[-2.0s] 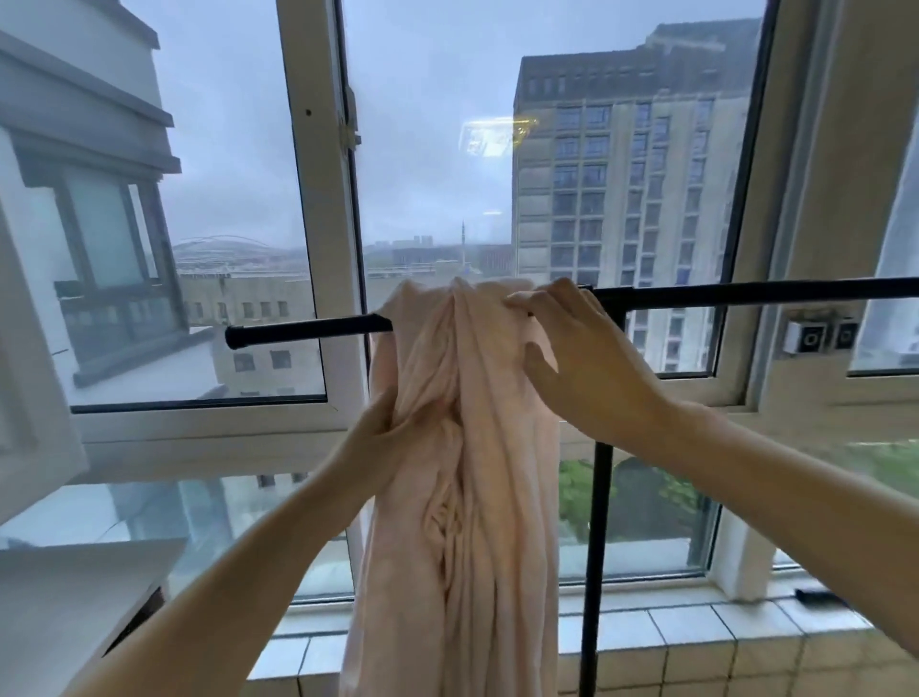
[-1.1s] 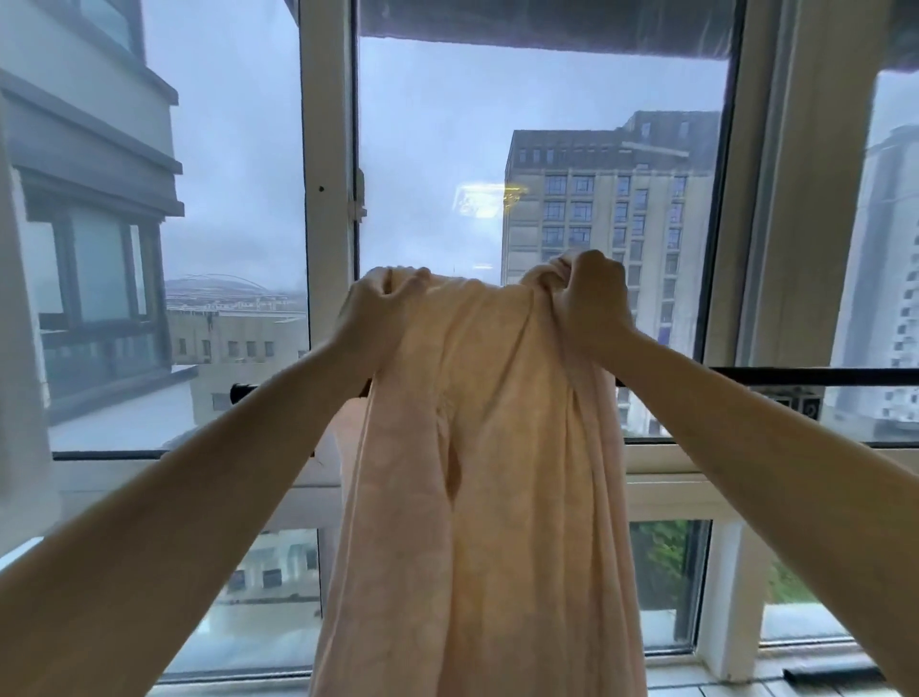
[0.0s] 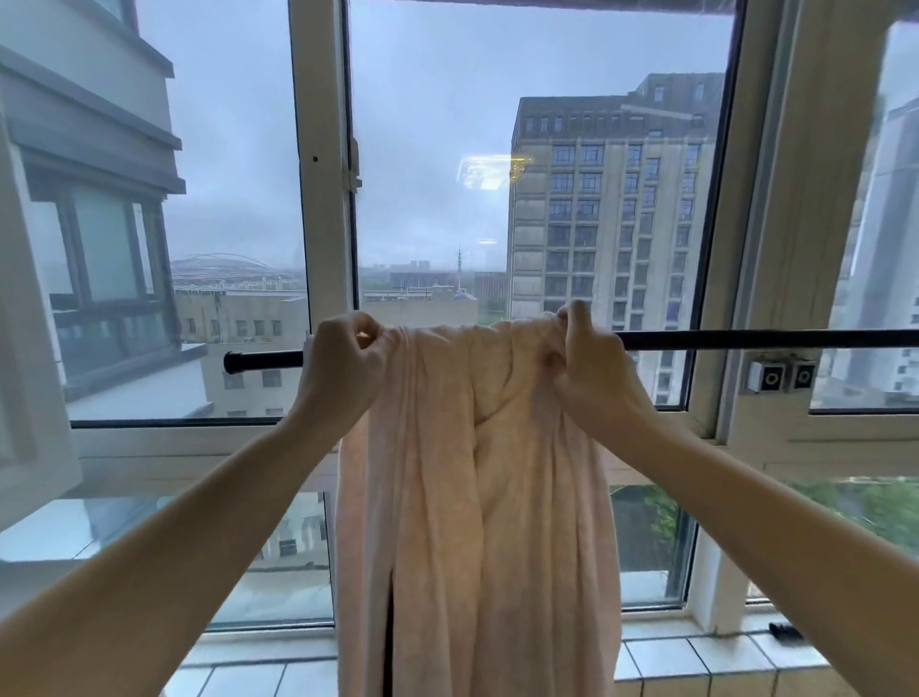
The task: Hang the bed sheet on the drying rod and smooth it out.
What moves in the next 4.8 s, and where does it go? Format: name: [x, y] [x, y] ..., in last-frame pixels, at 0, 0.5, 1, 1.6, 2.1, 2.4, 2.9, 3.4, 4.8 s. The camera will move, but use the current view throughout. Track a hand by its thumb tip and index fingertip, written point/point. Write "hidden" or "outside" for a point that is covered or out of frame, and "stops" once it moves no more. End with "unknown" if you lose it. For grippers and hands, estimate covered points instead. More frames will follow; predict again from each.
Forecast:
peach bed sheet with navy trim: [477, 510] [515, 501] [444, 508] [456, 486] [453, 467] [443, 459] [416, 450] [409, 454] [328, 498]
left hand: [394, 323]/[394, 334] [465, 326]/[448, 333] [410, 334]/[376, 346] [458, 339]/[470, 324] [470, 301]/[468, 313] [441, 302]/[440, 304] [400, 286]/[410, 318] [356, 293]/[368, 312] [294, 387]/[290, 385]
right hand: [557, 349]/[560, 334] [596, 322]/[600, 307] [467, 353]/[471, 372] [517, 297]/[513, 293] [441, 296]/[470, 310] [437, 292]/[452, 306] [368, 310]/[391, 301] [398, 314]/[376, 315] [255, 380]/[258, 386]

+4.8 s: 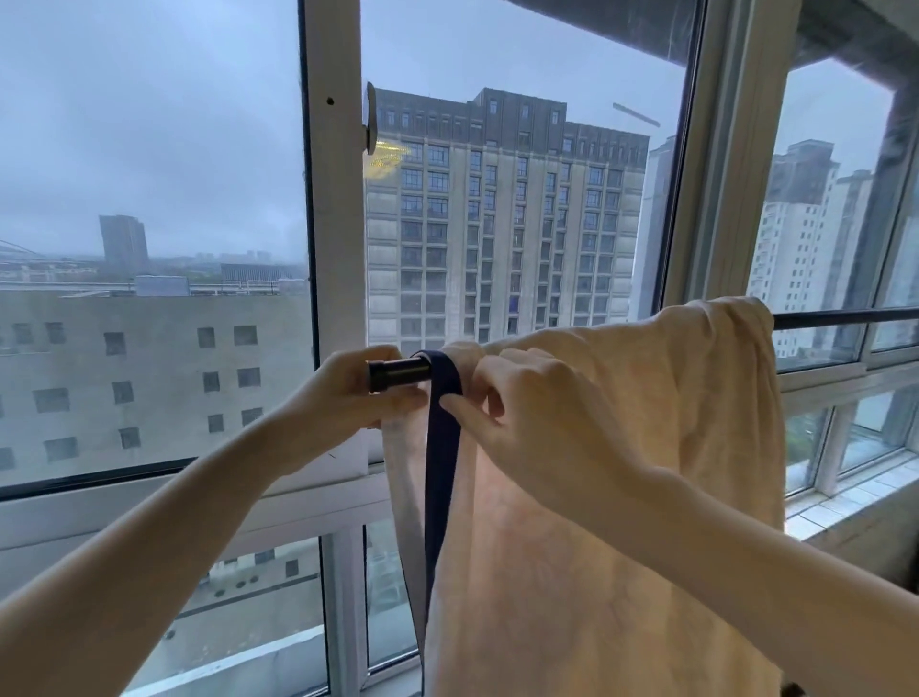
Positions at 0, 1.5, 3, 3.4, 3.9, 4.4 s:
peach bed sheet with navy trim: [589, 539] [580, 533] [571, 551] [568, 553] [567, 562] [574, 555]
left hand: [421, 401]/[405, 399] [410, 381]/[420, 374] [371, 696]/outside [362, 682]/outside outside outside
right hand: [439, 397]/[469, 405] [507, 358]/[496, 350] outside/[432, 679] outside outside outside

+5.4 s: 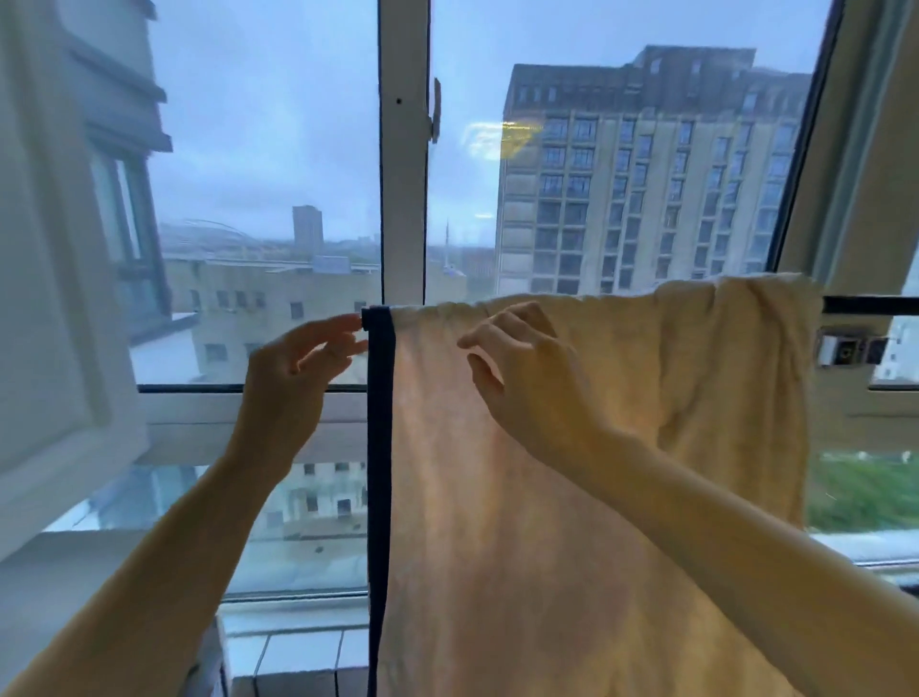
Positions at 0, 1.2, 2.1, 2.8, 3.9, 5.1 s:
peach bed sheet with navy trim: [589, 510] [636, 428] [683, 436] [654, 433] [642, 427] [680, 440]
left hand: [346, 336]/[356, 316] [426, 289]/[429, 309] [529, 294]/[544, 321] [677, 289]/[663, 287] [516, 287]/[523, 310] [565, 278]/[570, 267]
right hand: [473, 357]/[468, 341] [614, 282]/[607, 285] [721, 287]/[696, 275] [688, 282]/[682, 285] [573, 291]/[557, 291] [770, 261]/[750, 260]

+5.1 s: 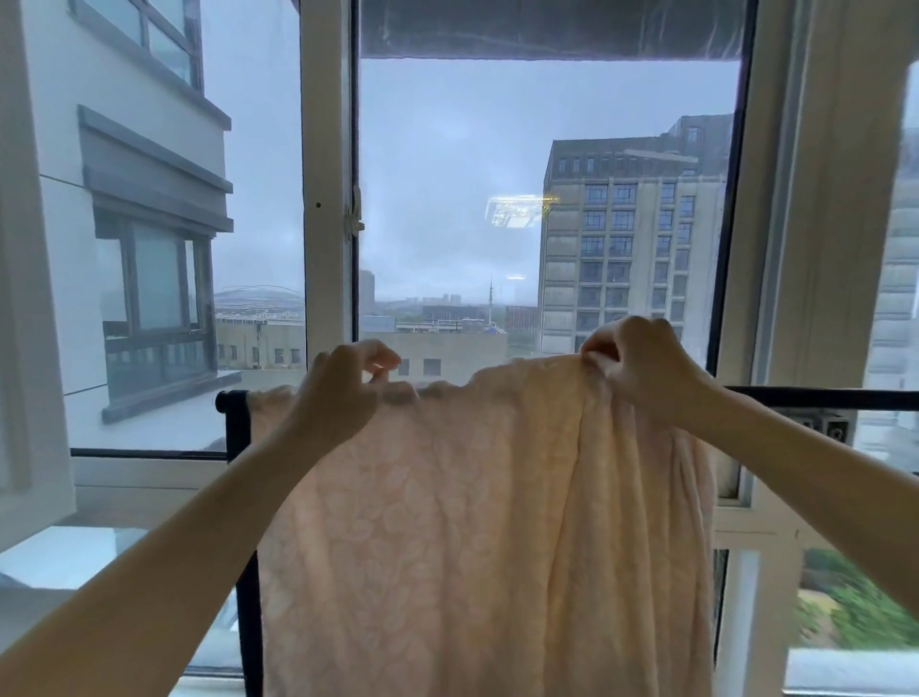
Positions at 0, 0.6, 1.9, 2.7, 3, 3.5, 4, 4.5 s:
peach bed sheet with navy trim: [481, 539] [492, 530] [553, 528] [598, 535] [582, 536] [600, 532] stops
left hand: [386, 368]/[397, 358] [438, 374]/[433, 376] [514, 377]/[521, 382] [537, 372]/[537, 375] [517, 371]/[514, 376] [474, 363]/[473, 362] [532, 375]/[531, 367] [515, 381]/[530, 375]
right hand: [589, 352]/[577, 350] [637, 345]/[625, 345] [739, 373]/[719, 372] [680, 375]/[658, 365] [634, 372]/[633, 380] [733, 369]/[732, 374] [622, 383]/[621, 380] [652, 365]/[657, 378]

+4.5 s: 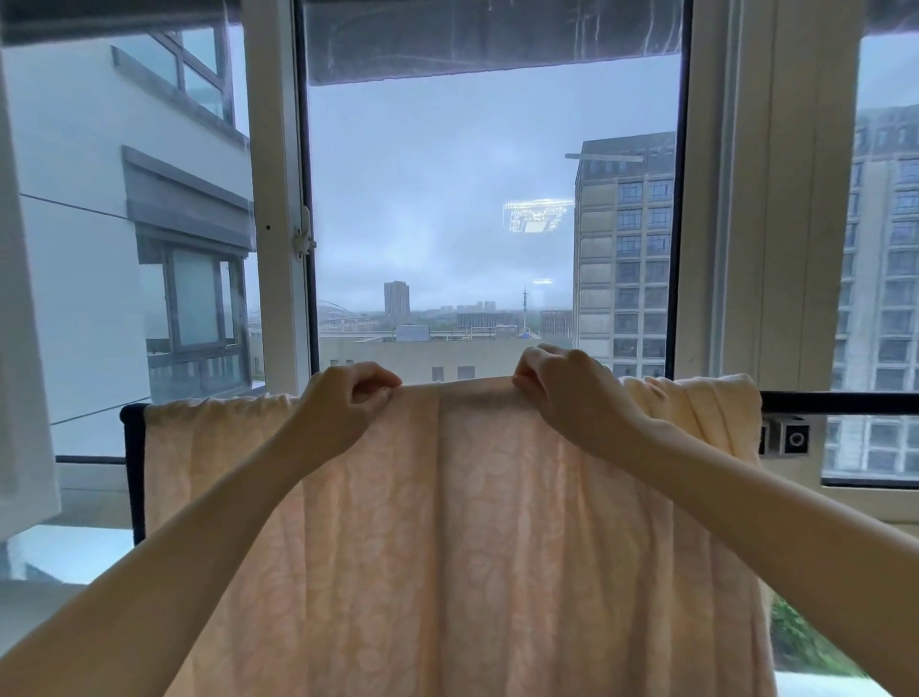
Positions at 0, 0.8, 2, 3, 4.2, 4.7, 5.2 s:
peach bed sheet with navy trim: [452, 539] [443, 539] [590, 553] [564, 552] [583, 535] [629, 537] [631, 544]
left hand: [389, 389]/[404, 383] [455, 381]/[469, 374] [534, 378]/[536, 389] [582, 389]/[576, 376] [555, 357]/[558, 357] [766, 390]/[758, 387] [726, 379]/[721, 383]
right hand: [517, 371]/[525, 384] [590, 370]/[584, 371] [798, 365]/[785, 376] [658, 375]/[654, 379] [802, 387]/[797, 388] [861, 384]/[839, 378] [872, 398]/[902, 430]

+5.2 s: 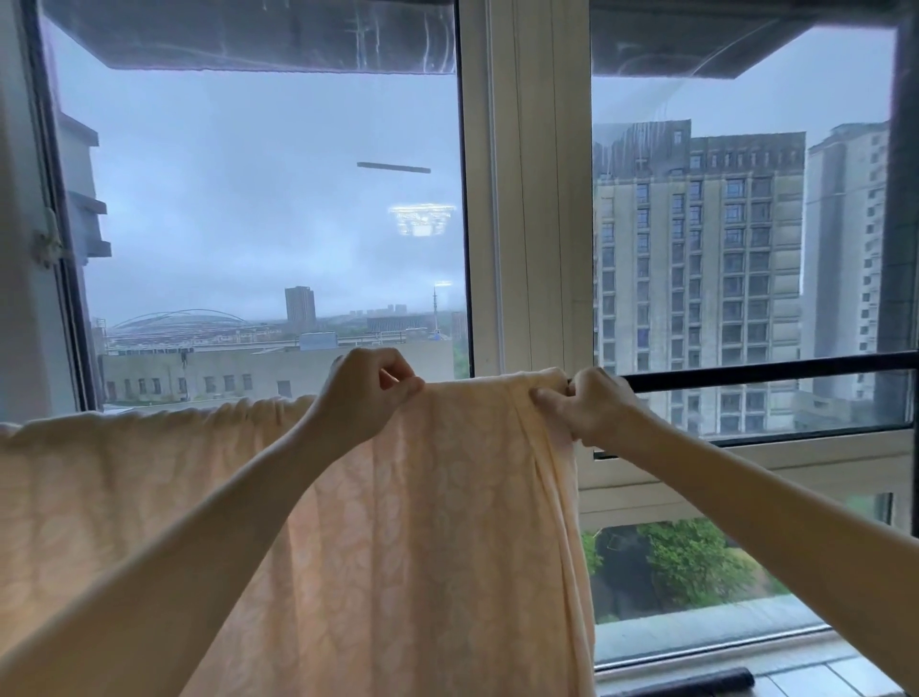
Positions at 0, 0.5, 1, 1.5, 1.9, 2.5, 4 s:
peach bed sheet with navy trim: [309, 553] [329, 536] [294, 544] [246, 557] [174, 543] [184, 548] [453, 545]
left hand: [421, 381]/[417, 385] [375, 364]/[372, 370] [387, 382]/[393, 385] [373, 389]/[382, 395] [413, 381]/[367, 407] [378, 379]/[349, 407] [450, 387]/[452, 386]
right hand: [530, 388]/[554, 414] [575, 297]/[592, 298] [537, 354]/[544, 383] [419, 345]/[400, 361] [396, 366]/[376, 371] [415, 385]/[436, 409] [586, 366]/[590, 375]

